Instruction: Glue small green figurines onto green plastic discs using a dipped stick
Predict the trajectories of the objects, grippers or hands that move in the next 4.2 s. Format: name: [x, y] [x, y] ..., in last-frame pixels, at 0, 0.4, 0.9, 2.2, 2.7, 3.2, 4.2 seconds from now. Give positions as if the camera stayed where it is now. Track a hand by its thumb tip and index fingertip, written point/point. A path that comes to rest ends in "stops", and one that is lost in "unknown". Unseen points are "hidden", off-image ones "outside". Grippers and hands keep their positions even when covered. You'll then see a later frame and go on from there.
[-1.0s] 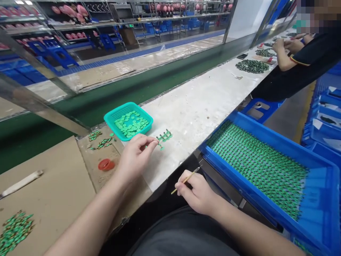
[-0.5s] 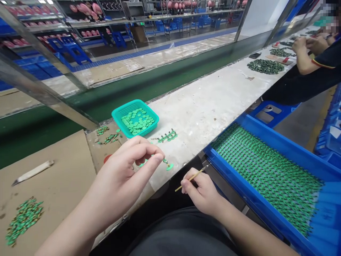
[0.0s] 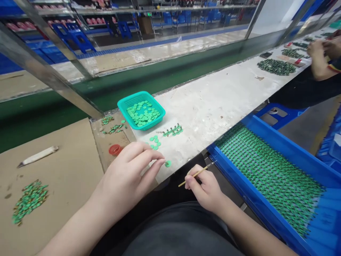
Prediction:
thin wooden glue stick: [196, 174] [186, 168] [165, 164] [177, 158] [203, 155] [206, 155] [170, 178]
green figurine on disc base: [167, 163] [155, 171] [156, 172] [155, 170] [170, 135] [165, 135] [165, 135]
left hand: [158, 160]/[161, 163] [149, 173]/[152, 168] [153, 172]/[156, 172] [152, 169]/[154, 170] [167, 133]/[168, 134] [157, 128]/[158, 128] [124, 190]/[130, 185]
right hand: [186, 175]/[188, 187] [172, 172]/[177, 179] [153, 170]/[160, 174] [165, 162]/[171, 168] [192, 156]/[194, 163] [194, 156]/[196, 164] [160, 187]/[158, 195]

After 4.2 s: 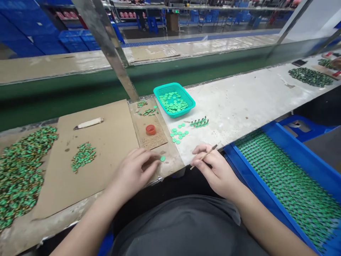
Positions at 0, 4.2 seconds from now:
thin wooden glue stick: [204, 156] [162, 144]
left hand: [158, 161]/[160, 159] [154, 182]/[158, 167]
right hand: [195, 162]/[191, 168] [154, 148]/[150, 148]

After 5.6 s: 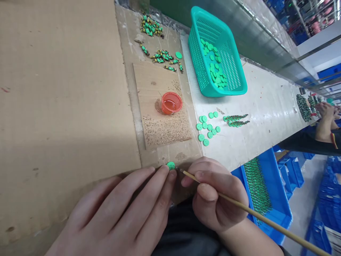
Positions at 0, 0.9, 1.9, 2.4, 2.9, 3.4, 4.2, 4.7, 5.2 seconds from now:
thin wooden glue stick: [256, 214] [251, 199] [256, 196] [252, 197] [255, 195] [256, 197] [264, 169] [260, 173] [254, 177]
left hand: [157, 216]/[171, 187] [156, 215]/[172, 186] [160, 219]/[171, 188] [160, 215]/[172, 186] [161, 214]/[171, 186] [161, 214]/[173, 186] [166, 207]/[178, 179] [160, 218]/[169, 195] [159, 219]/[170, 192]
right hand: [199, 189]/[190, 179] [193, 184]/[187, 184] [199, 181]/[192, 185] [189, 185]/[187, 187] [195, 183]/[190, 184] [194, 187]/[190, 182] [219, 161]/[220, 167] [182, 172]/[193, 186] [178, 174]/[190, 189]

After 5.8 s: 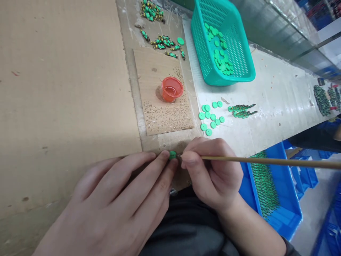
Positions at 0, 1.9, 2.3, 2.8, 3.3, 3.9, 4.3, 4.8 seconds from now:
thin wooden glue stick: [258, 161] [287, 56] [222, 104] [262, 164] [253, 165] [259, 161] [253, 162] [260, 142]
right hand: [182, 157]/[189, 171] [192, 73]/[202, 102] [181, 105]/[188, 124] [190, 150]/[197, 168] [183, 153]/[192, 172] [187, 149]/[194, 168] [183, 150]/[190, 168] [212, 140]/[211, 155]

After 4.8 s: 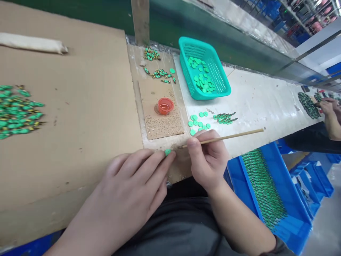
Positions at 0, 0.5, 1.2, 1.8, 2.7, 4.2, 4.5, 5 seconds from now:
thin wooden glue stick: [221, 138] [223, 188] [224, 189] [232, 203] [213, 164] [210, 147] [209, 144] [199, 138]
small green and gold figurine: hidden hidden hidden hidden [163, 155] [173, 152] [174, 152] [178, 156]
left hand: [161, 179]/[175, 158] [105, 188]/[119, 175] outside unknown
right hand: [190, 139]/[192, 150] [199, 169]/[189, 169] [201, 176]/[191, 176] [166, 235]/[162, 226] [211, 154]/[200, 138] [207, 155]/[200, 157] [199, 154]/[197, 158] [182, 152]/[185, 157]

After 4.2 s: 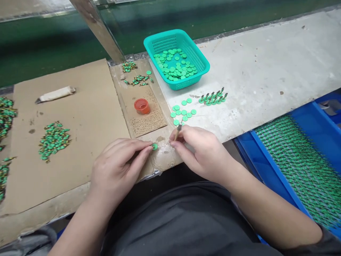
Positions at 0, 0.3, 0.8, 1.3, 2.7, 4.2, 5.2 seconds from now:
thin wooden glue stick: [177, 133] [179, 131] [167, 127] [164, 131] [163, 122] [162, 125] [200, 129]
right hand: [173, 142]/[169, 145] [168, 142]/[170, 146] [149, 143]/[158, 147] [146, 145]/[149, 146] [144, 143]/[158, 149] [143, 144]/[159, 152] [175, 137]/[185, 145]

